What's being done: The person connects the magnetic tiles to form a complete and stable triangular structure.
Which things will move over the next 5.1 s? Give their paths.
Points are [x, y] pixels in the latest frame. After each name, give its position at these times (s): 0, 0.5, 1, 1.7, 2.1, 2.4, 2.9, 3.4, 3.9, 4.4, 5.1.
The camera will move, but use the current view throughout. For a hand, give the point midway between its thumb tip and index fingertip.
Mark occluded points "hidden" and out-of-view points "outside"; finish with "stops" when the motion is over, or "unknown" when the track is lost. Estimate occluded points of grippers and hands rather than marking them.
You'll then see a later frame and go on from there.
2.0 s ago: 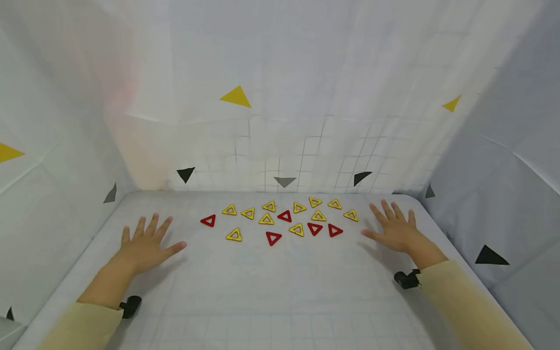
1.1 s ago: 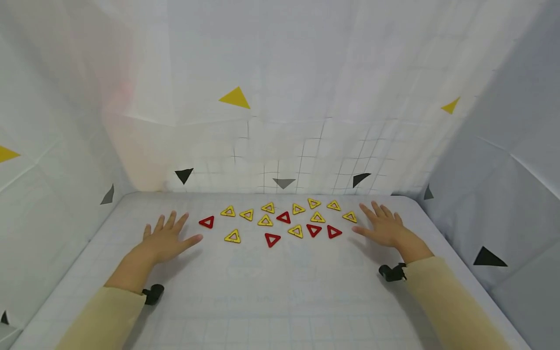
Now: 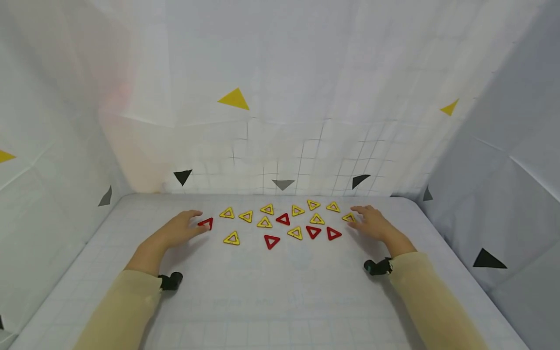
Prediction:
red triangular magnetic tile: [207, 224] [207, 223] [207, 223] [206, 224] [207, 227] [208, 232] [209, 240] [218, 243] [235, 250] [253, 259] [270, 261]
yellow triangular magnetic tile: [349, 218] [349, 218] [349, 218] [350, 218] [351, 222] [352, 225] [348, 231] [337, 240] [324, 249] [308, 258] [294, 263]
left hand: [211, 221] [213, 221] [215, 224] [215, 227] [216, 231] [216, 235] [219, 242] [228, 247] [243, 255] [262, 263] [277, 266]
right hand: [355, 216] [355, 216] [354, 218] [356, 218] [357, 222] [357, 226] [353, 232] [342, 239] [329, 249] [313, 258] [299, 262]

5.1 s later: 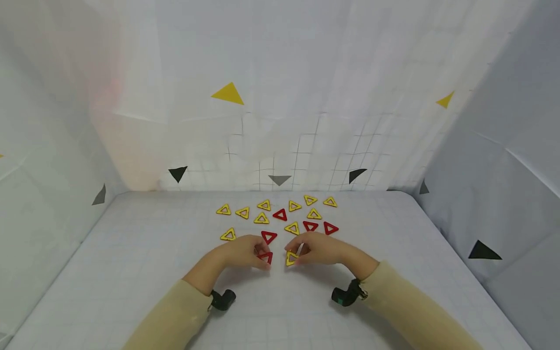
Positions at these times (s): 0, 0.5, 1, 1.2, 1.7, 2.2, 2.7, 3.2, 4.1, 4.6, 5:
yellow triangular magnetic tile: [291, 259] [285, 260] [283, 261] stops
left hand: [274, 262] [275, 263] [273, 264] [272, 264] [271, 265] [272, 265] [272, 265] [270, 264] [246, 239] [239, 231] [237, 233]
right hand: [296, 258] [290, 262] stops

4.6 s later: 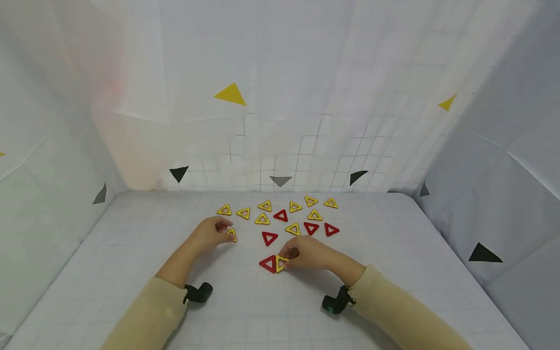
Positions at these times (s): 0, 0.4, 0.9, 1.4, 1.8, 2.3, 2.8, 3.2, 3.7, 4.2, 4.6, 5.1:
yellow triangular magnetic tile: [231, 235] [231, 236] [231, 236] [231, 237] [233, 240] [238, 248] [242, 254] [245, 260] [251, 266] [257, 267] stops
left hand: [240, 232] [238, 233] [239, 236] [239, 237] [241, 241] [246, 249] [250, 255] [250, 261] [256, 268] [262, 268] stops

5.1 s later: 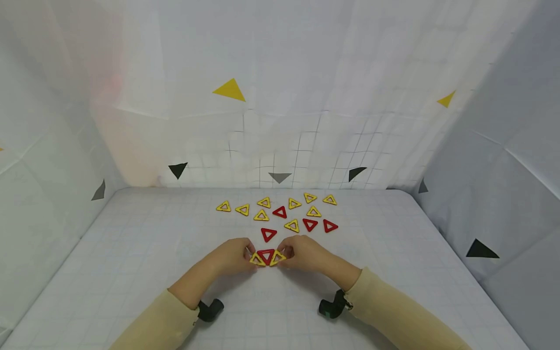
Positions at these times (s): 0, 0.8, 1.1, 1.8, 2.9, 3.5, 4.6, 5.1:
left hand: [261, 263] [264, 258] [266, 257] [268, 255] stops

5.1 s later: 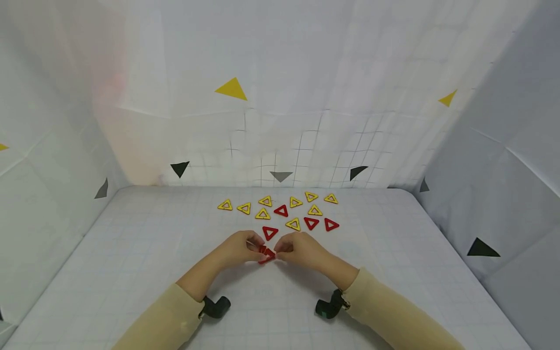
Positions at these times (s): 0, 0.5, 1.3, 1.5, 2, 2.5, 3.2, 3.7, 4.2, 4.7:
yellow triangular magnetic tile: [294, 225] [294, 225] [294, 225] [294, 225] [293, 225] [295, 231] [296, 240] [292, 249] [286, 253] [282, 257]
right hand: [282, 256] [294, 237] [302, 225] [301, 225] [298, 227] [299, 234] [301, 241] [298, 249] [293, 255] [288, 258]

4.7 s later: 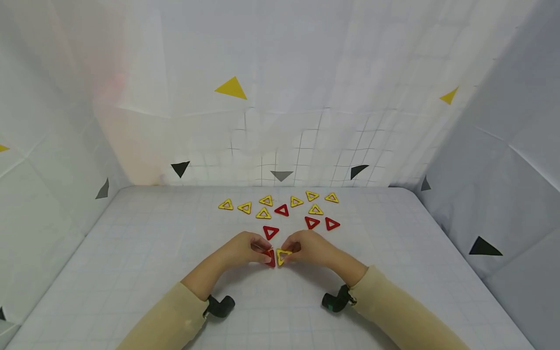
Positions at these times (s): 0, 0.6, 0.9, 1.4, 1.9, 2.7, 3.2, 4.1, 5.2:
right hand: [289, 257] [286, 258] [286, 257] [283, 256] [281, 256] [278, 256] [277, 257] [284, 257] [320, 240]

